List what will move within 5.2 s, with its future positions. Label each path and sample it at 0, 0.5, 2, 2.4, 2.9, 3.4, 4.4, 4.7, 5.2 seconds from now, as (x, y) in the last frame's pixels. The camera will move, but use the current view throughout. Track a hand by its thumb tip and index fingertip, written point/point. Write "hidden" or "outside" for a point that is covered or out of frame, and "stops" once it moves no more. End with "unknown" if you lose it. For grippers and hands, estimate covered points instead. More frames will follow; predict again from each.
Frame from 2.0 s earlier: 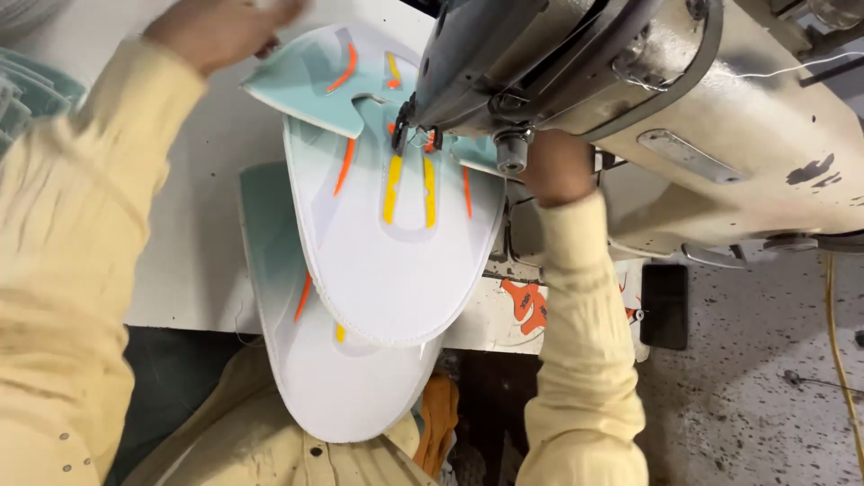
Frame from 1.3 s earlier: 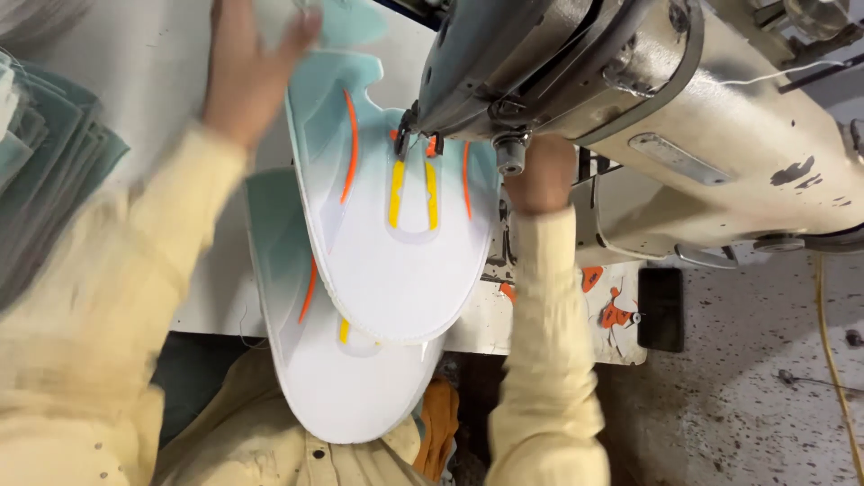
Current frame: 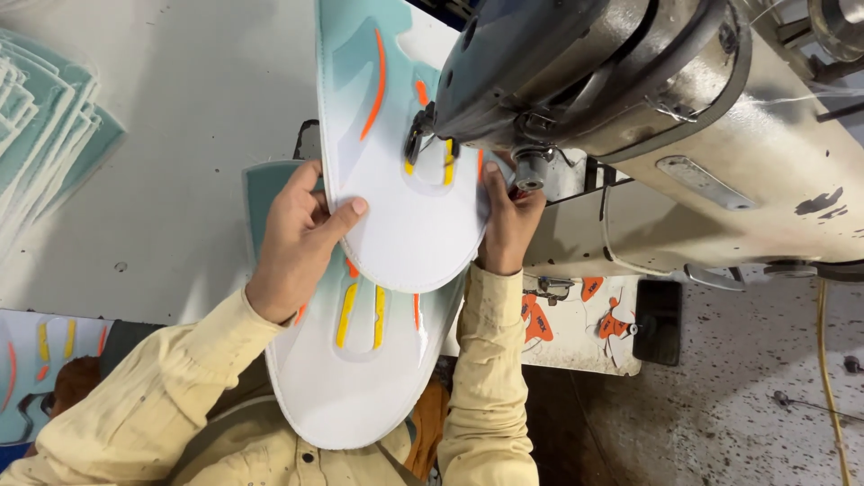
teal and white shoe upper: (429, 153) (447, 158) (435, 197) (434, 169) (447, 112) (430, 95) stops
teal and white shoe upper: (363, 316) (363, 316) (363, 316) (363, 316) (363, 316) (363, 316) (387, 294) (395, 264) (416, 213)
red-handled thread snips: (521, 193) (516, 246) (522, 254) (522, 246) (542, 199) (488, 325) (506, 304) (506, 288) (525, 236)
left hand: (363, 202)/(358, 168) (352, 208)/(350, 167) (305, 242)/(297, 191) (294, 182)/(291, 141) (310, 127)/(309, 93) (259, 308)/(215, 251) (322, 264)/(327, 222) (332, 242)/(335, 202) (352, 193)/(352, 155)
right hand: (492, 168)/(496, 158) (480, 223)/(487, 211) (506, 251)/(516, 235) (492, 230)/(494, 238) (509, 180)/(513, 204) (467, 310)/(477, 286) (466, 289)/(478, 259) (472, 268)/(479, 246) (491, 226)/(489, 209)

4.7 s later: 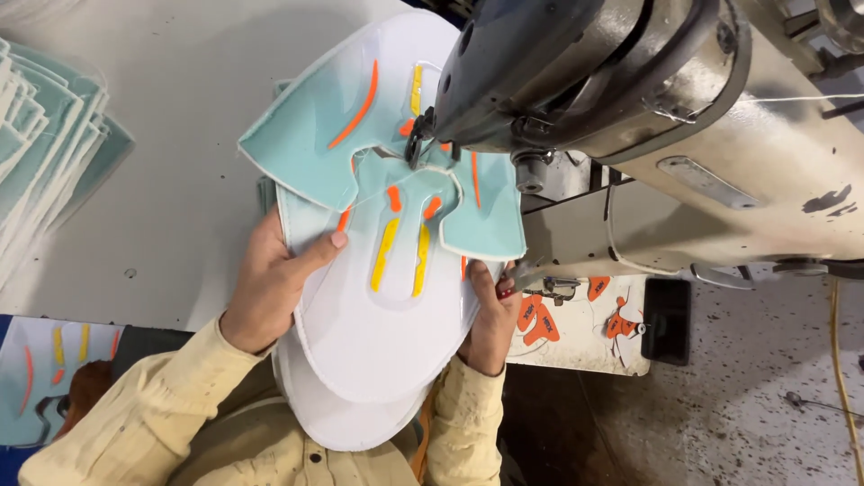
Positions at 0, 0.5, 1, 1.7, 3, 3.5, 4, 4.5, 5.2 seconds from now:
teal and white shoe upper: (428, 92) (428, 92) (428, 92) (453, 55) outside hidden hidden hidden hidden
teal and white shoe upper: (402, 258) (422, 209) (432, 192) (432, 192) (432, 192) (422, 186) (434, 145) (446, 147) (456, 173)
red-handled thread snips: (513, 282) (531, 231) hidden hidden (558, 169) (530, 218) (536, 184) (522, 240) (502, 288)
left hand: (341, 238)/(343, 199) (360, 190)/(359, 153) (331, 36)/(292, 10) outside (289, 94)/(256, 37) (355, 263)/(343, 213) (371, 207)/(357, 161) (357, 190)/(358, 156) (352, 191)/(368, 174)
right hand: (478, 263)/(485, 241) (497, 221)/(495, 205) (505, 134)/(507, 110) (466, 105)/(462, 69) (531, 161)/(552, 138) (487, 204)/(491, 184) (497, 167)/(498, 148) (482, 221)/(487, 211) (477, 268)/(492, 243)

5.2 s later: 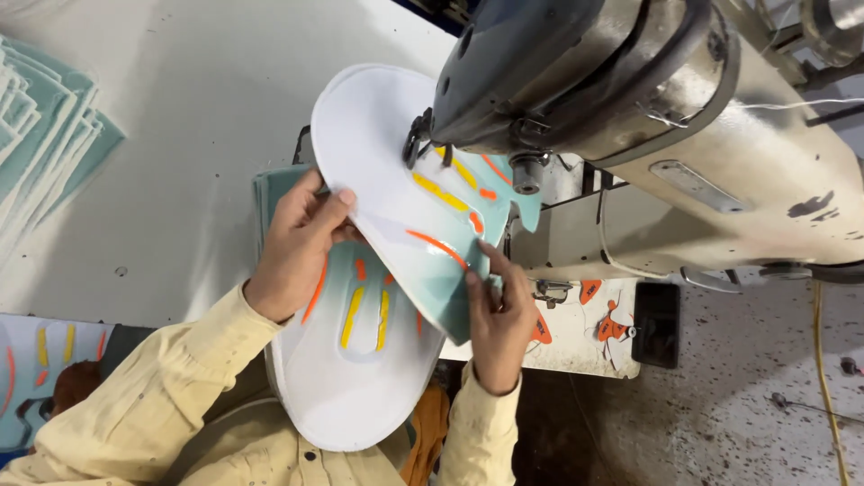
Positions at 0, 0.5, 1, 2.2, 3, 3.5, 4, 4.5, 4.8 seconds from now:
teal and white shoe upper: (451, 180) (430, 197) (431, 169) (415, 101) (415, 101) (415, 101) (415, 101) (443, 44) (448, 39)
teal and white shoe upper: (367, 319) (367, 319) (367, 319) (378, 312) (386, 279) (402, 235) (428, 204) stops
red-handled thread snips: (495, 292) (513, 289) (519, 248) (485, 330) (503, 311) (517, 260) (566, 273) hidden hidden
left hand: (349, 196)/(365, 180) (311, 270)/(309, 240) (298, 196)/(289, 163) (314, 307)/(274, 220) (327, 250)/(319, 190) (343, 205)/(331, 159) (265, 154)/(248, 114) (360, 45)/(336, 24) (359, 28)/(345, 9)
right hand: (470, 272)/(485, 247) (491, 275)/(500, 263) (486, 228)/(488, 228) (461, 316)/(471, 295) (465, 295)/(469, 279) (479, 245)/(486, 230) (596, 245)/(558, 225) (483, 139)/(488, 117) (479, 136)/(485, 110)

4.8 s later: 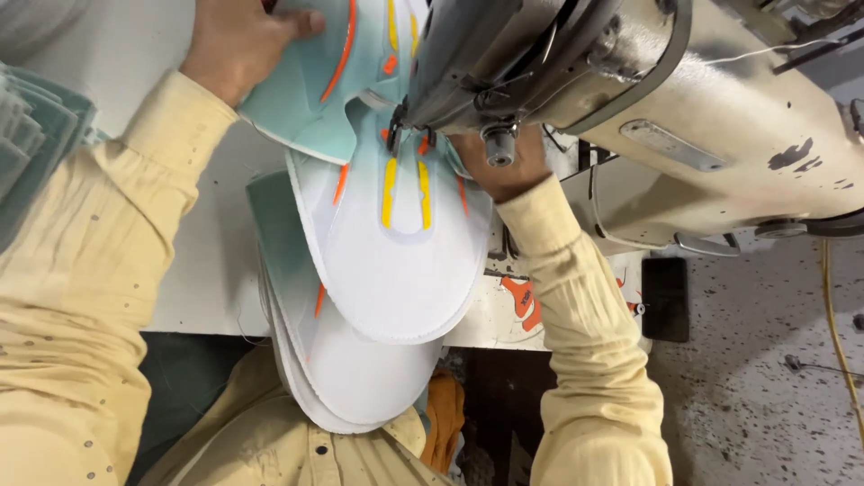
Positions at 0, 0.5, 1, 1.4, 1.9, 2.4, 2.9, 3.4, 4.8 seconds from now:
teal and white shoe upper: (404, 27) (409, 23) (327, 8) (236, 18) stops
teal and white shoe upper: (406, 194) (406, 194) (406, 194) (396, 198) (400, 157) (404, 150) (411, 160) (409, 177) (372, 86)
teal and white shoe upper: (367, 356) (367, 356) (367, 356) (367, 356) (367, 356) (367, 356) (367, 356) (367, 356) (363, 307)
red-handled thread snips: hidden hidden hidden (511, 219) (509, 184) (494, 226) (505, 293) (413, 328) (443, 358)
left hand: (320, 26)/(305, 8) (323, 12)/outside (270, 14)/outside (330, 266)/(319, 221) (335, 210)/(324, 174) (319, 175)/(319, 146) (332, 210)/(335, 172) (348, 287)/(347, 247) (310, 355)/(266, 285)
right hand: (447, 123)/(448, 95) (444, 119)/(438, 78) (482, 133)/(486, 115) (472, 211)/(479, 184) (470, 170)/(470, 152) (461, 208)/(464, 190) (484, 259)/(487, 243) (417, 326)/(415, 270) (424, 336)/(444, 306)

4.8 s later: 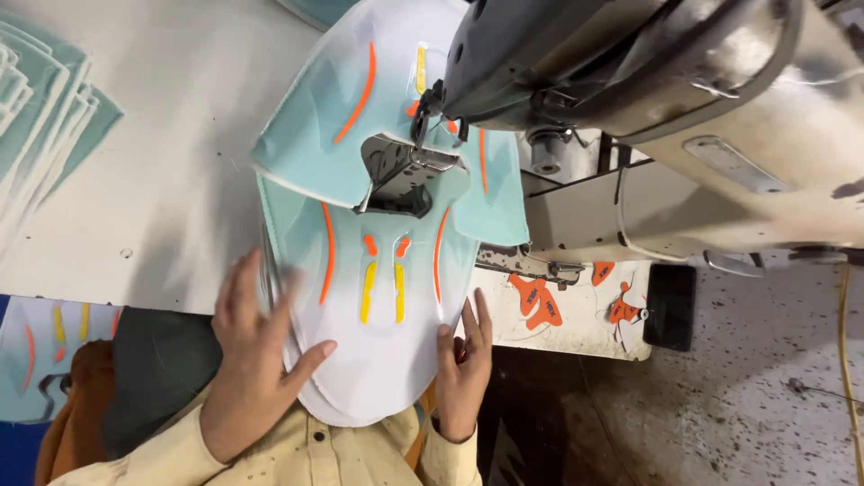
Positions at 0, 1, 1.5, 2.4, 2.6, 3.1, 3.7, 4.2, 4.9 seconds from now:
teal and white shoe upper: (435, 73) (435, 73) (435, 73) outside outside hidden hidden hidden hidden
teal and white shoe upper: (383, 293) (413, 235) (428, 192) (434, 173) (434, 173) (435, 170) (451, 120) (467, 152) (456, 169)
red-handled thread snips: (460, 350) (518, 272) (540, 218) hidden hidden (550, 190) (539, 175) (480, 308) (434, 327)
left hand: (330, 341)/(289, 265) (351, 235)/(352, 198) (361, 188)/(357, 151) outside outside (376, 253)/(369, 203) (380, 175)/(377, 135) (385, 212)/(383, 179) (376, 276)/(374, 238)
right hand: (442, 326)/(464, 296) (478, 257)/(491, 228) (519, 211)/(517, 186) (490, 65)/(482, 40) (559, 88)/(534, 68) (504, 176)/(510, 151) (514, 151)/(519, 139) (461, 276)/(466, 261) (428, 312)/(431, 263)

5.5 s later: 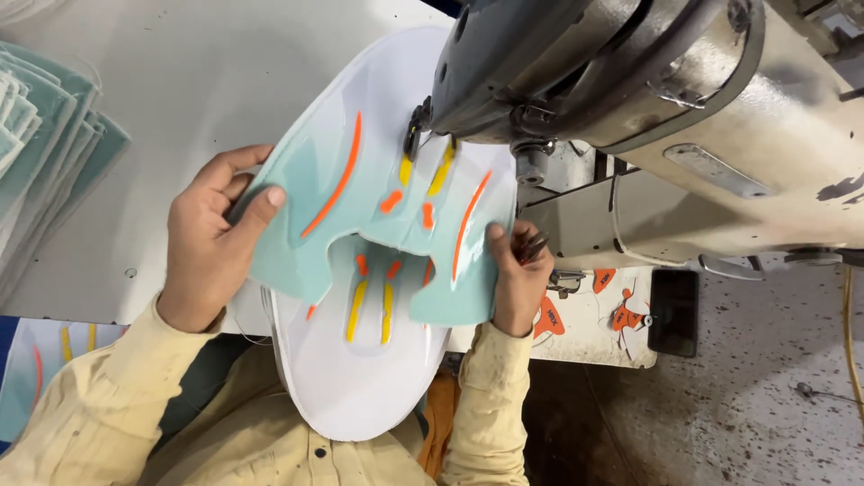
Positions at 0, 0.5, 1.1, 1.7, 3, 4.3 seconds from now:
teal and white shoe upper: (425, 165) (418, 97) (418, 97) (418, 97) (377, 0) hidden
teal and white shoe upper: (371, 313) (371, 313) (397, 312) (410, 245) (428, 179) (443, 142)
red-handled thread snips: (531, 247) (455, 342) (503, 311) (519, 269) hidden hidden
left hand: (283, 193)/(278, 155) (300, 322)/(251, 258) (325, 296)/(329, 267) (341, 213)/(344, 196) outside (370, 184)/(364, 142)
right hand: (497, 230)/(499, 237) (446, 323)/(470, 294) (471, 310)/(470, 283) (484, 251)/(485, 235) (505, 99)/(508, 74) (508, 152)/(520, 136)

